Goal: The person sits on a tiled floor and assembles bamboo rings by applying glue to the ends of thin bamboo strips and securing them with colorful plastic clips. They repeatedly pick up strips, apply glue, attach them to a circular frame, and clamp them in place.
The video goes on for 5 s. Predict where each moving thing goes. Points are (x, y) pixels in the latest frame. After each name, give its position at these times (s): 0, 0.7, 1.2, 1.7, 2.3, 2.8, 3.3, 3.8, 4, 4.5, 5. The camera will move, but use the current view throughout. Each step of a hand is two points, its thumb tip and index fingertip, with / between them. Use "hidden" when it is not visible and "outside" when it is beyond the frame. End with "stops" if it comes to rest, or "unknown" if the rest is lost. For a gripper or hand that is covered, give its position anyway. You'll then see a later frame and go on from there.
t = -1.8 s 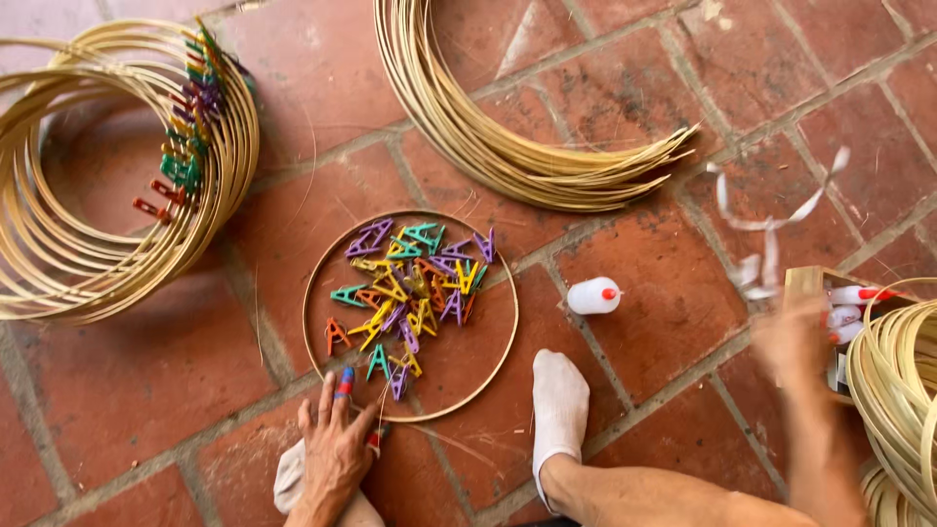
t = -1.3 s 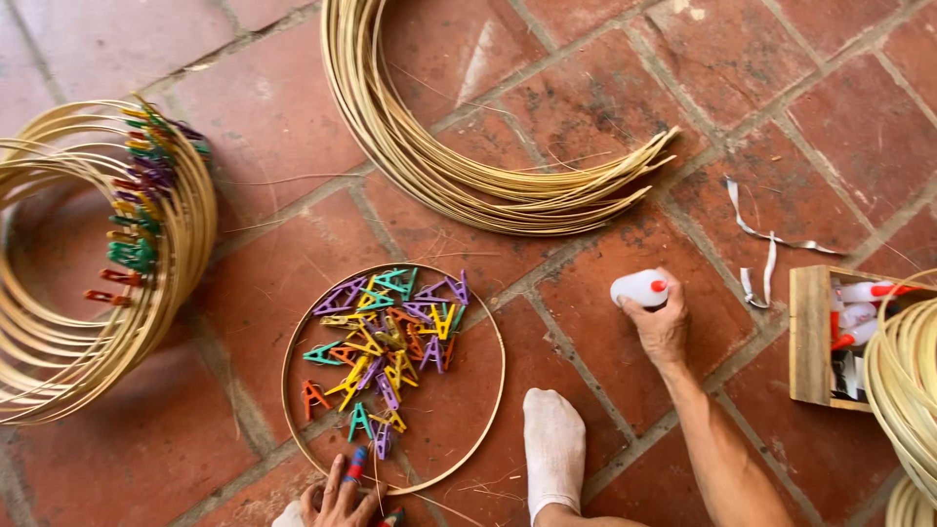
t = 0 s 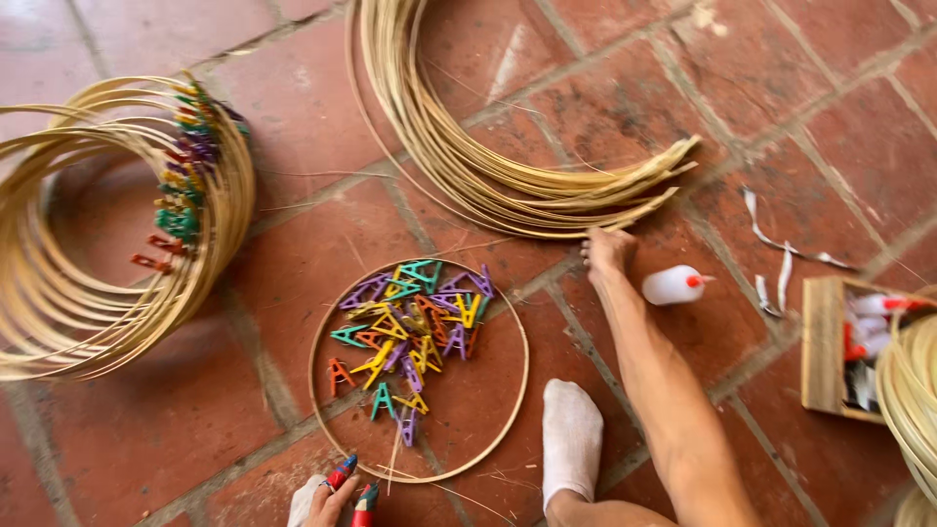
thin bamboo sizing ring: (419, 370) (419, 370) (419, 370) (419, 370) (529, 469) (516, 474) outside outside outside outside outside
bamboo hoop strip: (417, 183) (436, 333) (515, 470) (524, 447) (525, 475) (514, 488) outside outside outside outside outside
left hand: (373, 486)/(364, 459) (425, 414)/(429, 393) (382, 436)/(368, 415) (407, 433)/(391, 417) (411, 459)/(396, 439) (394, 482)/(387, 460) (421, 507)/(424, 480) (534, 453)/(550, 448) (546, 463)/(569, 454) (504, 418)/(516, 401) outside
right hand: (591, 225)/(595, 228) (663, 344)/(656, 338) (594, 388)/(607, 358) (612, 377)/(610, 360) (596, 415)/(591, 402) (576, 425)/(568, 415) (567, 459)/(553, 456) (582, 460)/(573, 444) (585, 463)/(578, 456) (603, 423)/(599, 417) outside

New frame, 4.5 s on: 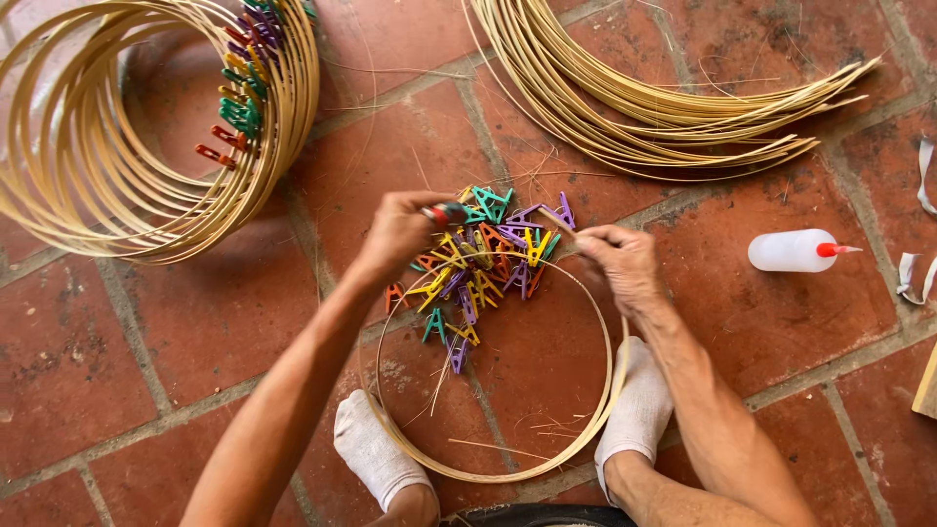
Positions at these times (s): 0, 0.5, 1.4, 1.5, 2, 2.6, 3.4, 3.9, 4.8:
white glue bottle with red nozzle: (795, 250) (795, 250) (795, 250) (795, 250) (795, 250) (795, 250) (769, 248) (697, 305) (678, 363)
bamboo hoop strip: (495, 348) (533, 506) outside outside (595, 275) (533, 268) (512, 240) (483, 253) (445, 283)
left hand: (449, 210)/(467, 195) (537, 490)/(571, 454) outside outside (564, 468)/(551, 454) (592, 460)/(577, 381) (561, 359)/(540, 302) (544, 388)/(526, 325) (514, 439)/(494, 366)
right hand: (575, 237)/(573, 232) (636, 485)/(625, 467) outside outside (582, 464)/(593, 443) (799, 312)/(863, 305) (725, 287)/(753, 230) (660, 351)/(638, 283) (645, 395)/(610, 367)

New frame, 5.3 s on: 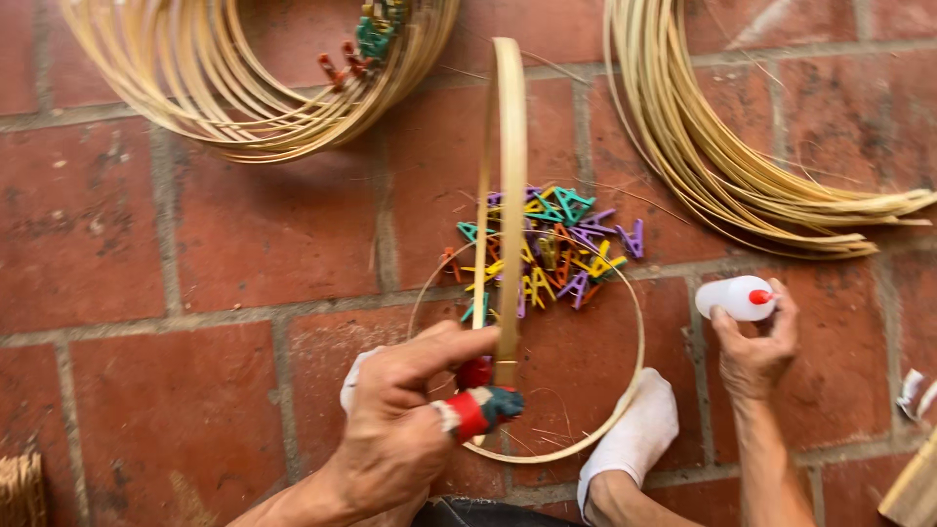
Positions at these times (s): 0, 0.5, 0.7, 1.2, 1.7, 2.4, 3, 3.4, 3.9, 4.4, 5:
thin bamboo sizing ring: (527, 347) (527, 347) (527, 347) (527, 347) (527, 347) (527, 347) (527, 347) (527, 347) (527, 347) (520, 347) (486, 320)
bamboo hoop strip: (502, 234) (682, 293) (650, 276) (513, 322) (484, 352) (476, 290) (440, 314) (431, 353) (344, 220) hidden outside
yellow plastic clip: hidden hidden hidden (535, 289) (552, 435) (525, 426) (533, 446) (555, 510) (485, 403) outside (278, 10)
yellow plastic clip: hidden hidden hidden hidden hidden hidden (574, 345) (419, 485) (404, 326) outside (250, 12)
left hand: (504, 407)/(510, 336) (518, 438)/(529, 373) (516, 420)/(522, 363) (481, 428)/(492, 370) (499, 463)/(509, 400) (483, 452)/(490, 381) (494, 449)/(509, 376) (506, 479)/(506, 329) (442, 392)/(458, 361) (29, 76)/outside (254, 30)/(260, 26)
right hand: (715, 305)/(769, 281) (566, 316)/(572, 308) (520, 306)/(539, 292) (521, 313)/(533, 304) (583, 452)/(565, 410) (581, 334)/(573, 309) (573, 361)/(578, 350) (488, 483)/(447, 425) (692, 309)/(706, 201) (620, 362)/(618, 348) (610, 328)/(617, 313)

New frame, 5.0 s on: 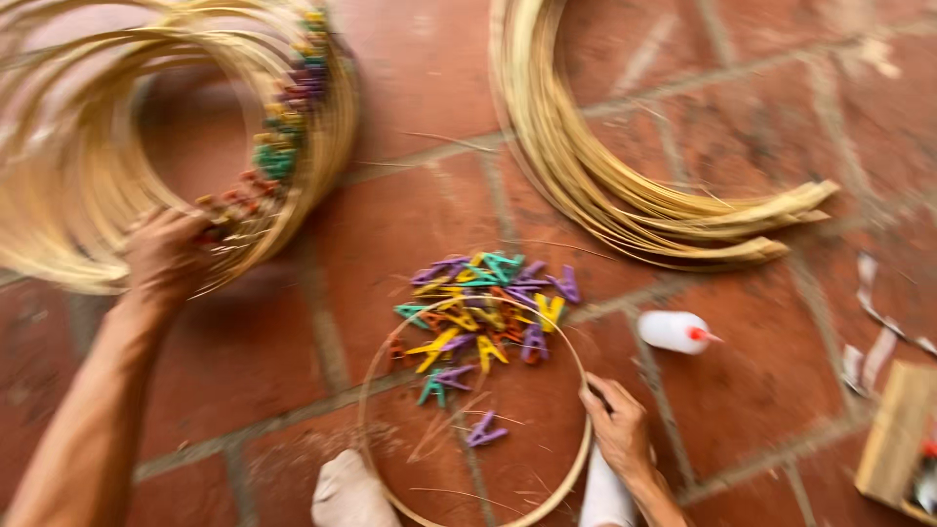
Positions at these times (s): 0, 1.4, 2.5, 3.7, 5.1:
thin bamboo sizing ring: (476, 414) (503, 419) (511, 431) (512, 461) (551, 460)
bamboo hoop strip: (95, 154) (178, 256) stops
bamboo hoop strip: hidden (495, 399) (512, 439) (515, 458) outside
yellow plastic clip: (234, 209) (325, 271) stops
yellow plastic clip: (209, 217) (309, 278) stops
left hand: (212, 217)/(217, 212) (358, 319)/(357, 287) (406, 388)/(414, 372) (518, 335)/(528, 332) outside
right hand: (589, 395)/(592, 378) (623, 390)/(622, 362) (565, 367)/(556, 351) (564, 357)/(559, 351) outside

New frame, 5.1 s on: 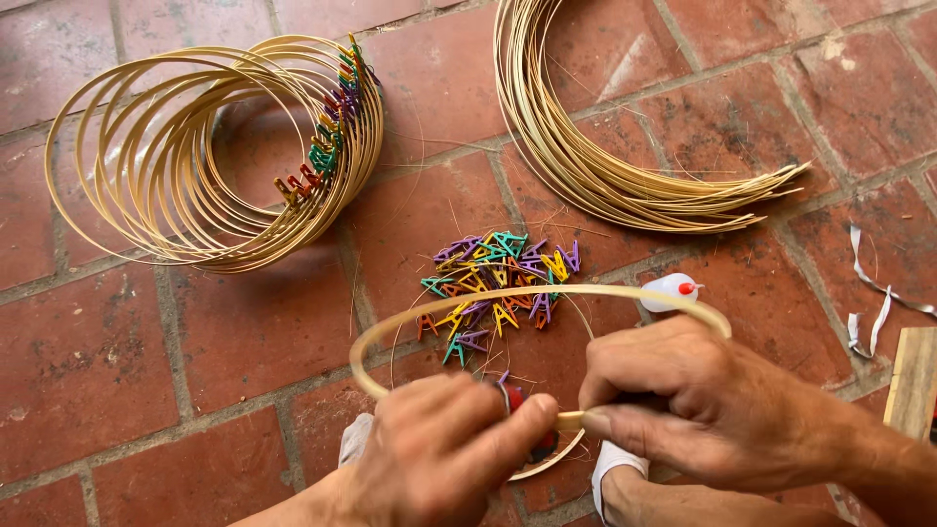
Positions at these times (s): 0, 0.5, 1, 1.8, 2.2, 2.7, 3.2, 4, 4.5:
white glue bottle with red nozzle: (669, 291) (669, 291) (674, 288) (651, 278) (671, 284) (626, 255) (612, 258) stops
bamboo hoop strip: (539, 356) (539, 183) (509, 170) (460, 202) (454, 199) (442, 200) (446, 202) (428, 213) (403, 198)
purple plastic clip: (471, 348) (471, 348) (471, 348) (471, 348) (471, 348) (471, 348) (471, 348) (515, 327) (492, 322)
left hand: (516, 446)/(545, 406) (529, 357)/(529, 341) (533, 324)/(529, 291) (530, 331)/(522, 284) (526, 328)/(525, 281) (504, 331)/(498, 288) (487, 346)/(476, 303) (491, 360)/(486, 314) (461, 350)/(457, 300)
right hand: (599, 436)/(617, 433) (534, 293)/(506, 302) (652, 285)/(691, 258) (614, 297)/(594, 227) (644, 317)/(608, 263) (615, 277)/(636, 222) (598, 353)/(605, 336) (531, 341)/(514, 319) (540, 247)/(528, 250)

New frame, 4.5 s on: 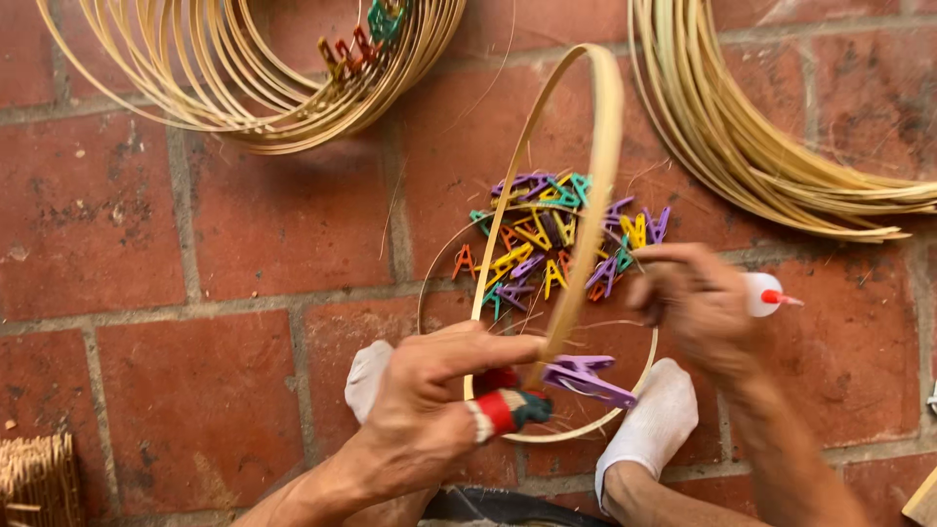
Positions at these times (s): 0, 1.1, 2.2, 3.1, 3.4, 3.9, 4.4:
thin bamboo sizing ring: (537, 324) (537, 324) (537, 324) (537, 324) (537, 324) (537, 324) (503, 351)
bamboo hoop strip: (546, 227) (516, 333) outside outside stops
bamboo hoop strip: hidden hidden hidden (701, 235) (514, 343) (483, 324) (500, 329)
purple plastic clip: (589, 379) (579, 496) (278, 45) (243, 43) stops
purple plastic clip: hidden (554, 480) (264, 22) (233, 27) stops
left hand: (537, 403)/(547, 337) (532, 479)/(526, 453) (272, 54)/(270, 63) (403, 244)/(422, 241) (379, 200)/(374, 172) (344, 213)/(348, 176) (401, 206)/(403, 188)
right hand: (654, 259)/(630, 252) (595, 485)/(575, 405) (836, 272)/(825, 273) outside (718, 347)/(726, 328) (617, 294)/(620, 269) (601, 298)/(596, 279)

